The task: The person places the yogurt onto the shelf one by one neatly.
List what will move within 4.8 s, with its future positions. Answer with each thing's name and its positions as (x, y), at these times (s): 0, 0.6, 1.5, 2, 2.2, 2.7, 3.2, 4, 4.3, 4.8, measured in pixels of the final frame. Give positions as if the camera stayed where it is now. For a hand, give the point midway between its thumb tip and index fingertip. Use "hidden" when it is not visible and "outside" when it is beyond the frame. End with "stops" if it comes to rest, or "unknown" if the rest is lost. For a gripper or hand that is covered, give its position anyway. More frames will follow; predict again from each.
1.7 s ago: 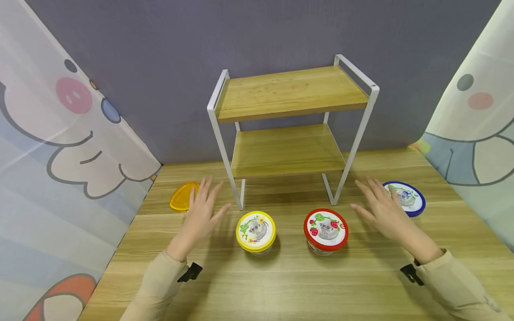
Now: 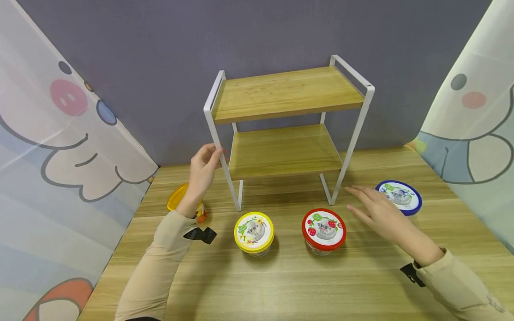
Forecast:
red-lidded strawberry yogurt tub: (324, 232) (324, 232) (324, 232) (322, 232) (322, 232) (321, 231) (321, 231) (319, 218) (317, 212) (311, 201)
right hand: (351, 200) (342, 207) (317, 225) (313, 235) (313, 237) (313, 236) (313, 236) (312, 222) (310, 216) (304, 204)

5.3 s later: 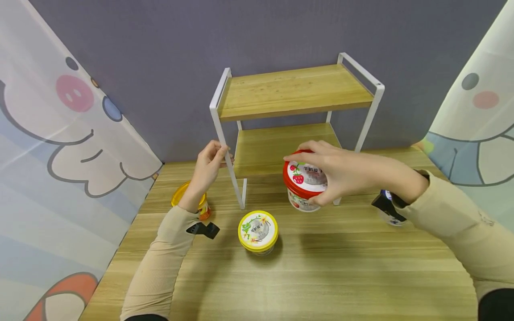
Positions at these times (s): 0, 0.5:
red-lidded strawberry yogurt tub: (308, 181) (297, 160)
right hand: (299, 182) (287, 154)

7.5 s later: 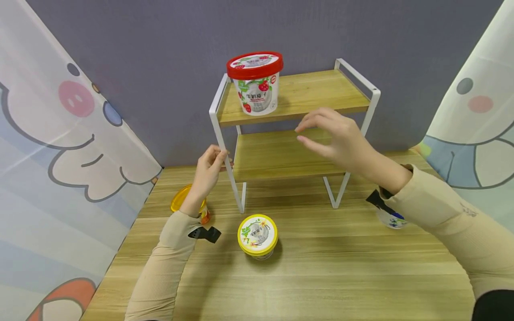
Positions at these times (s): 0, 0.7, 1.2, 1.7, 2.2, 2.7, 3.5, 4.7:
blue-lidded blueberry yogurt tub: (397, 215) (397, 215) (397, 215) (397, 215) (397, 215) (397, 215) (397, 206) (394, 200)
right hand: (300, 135) (339, 167) (365, 178) (387, 187) (400, 199) (406, 203) (402, 206) (399, 200)

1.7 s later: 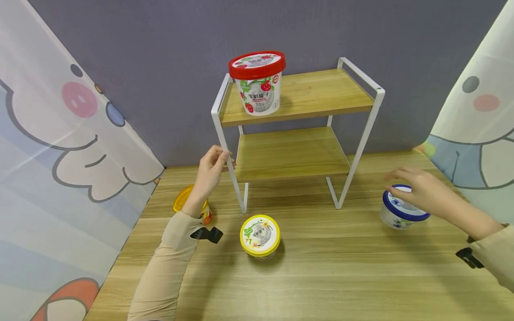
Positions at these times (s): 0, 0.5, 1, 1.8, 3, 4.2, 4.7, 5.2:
blue-lidded blueberry yogurt tub: (406, 207) (406, 207) (406, 207) (402, 207) (399, 202) (377, 191) (364, 185) (358, 168)
right hand: (391, 187) (404, 199) (410, 203) (406, 206) (403, 200) (380, 194) (367, 185) (362, 169)

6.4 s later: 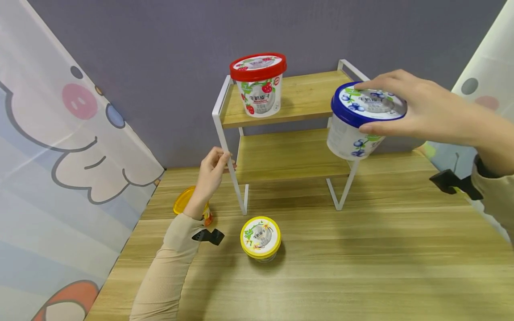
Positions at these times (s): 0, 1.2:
blue-lidded blueberry yogurt tub: (364, 119) (358, 87)
right hand: (366, 106) (358, 62)

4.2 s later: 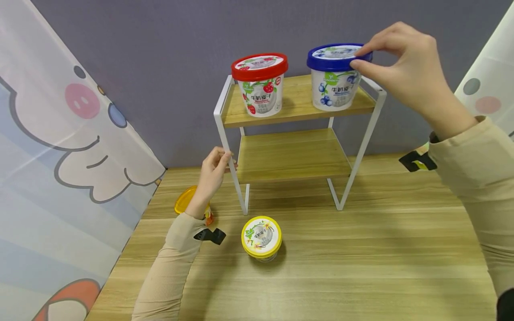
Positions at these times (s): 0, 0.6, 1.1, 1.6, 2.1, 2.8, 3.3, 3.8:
right hand: (364, 53) (363, 51) (363, 51) (379, 54) (399, 76) (398, 112) (386, 128) (377, 142)

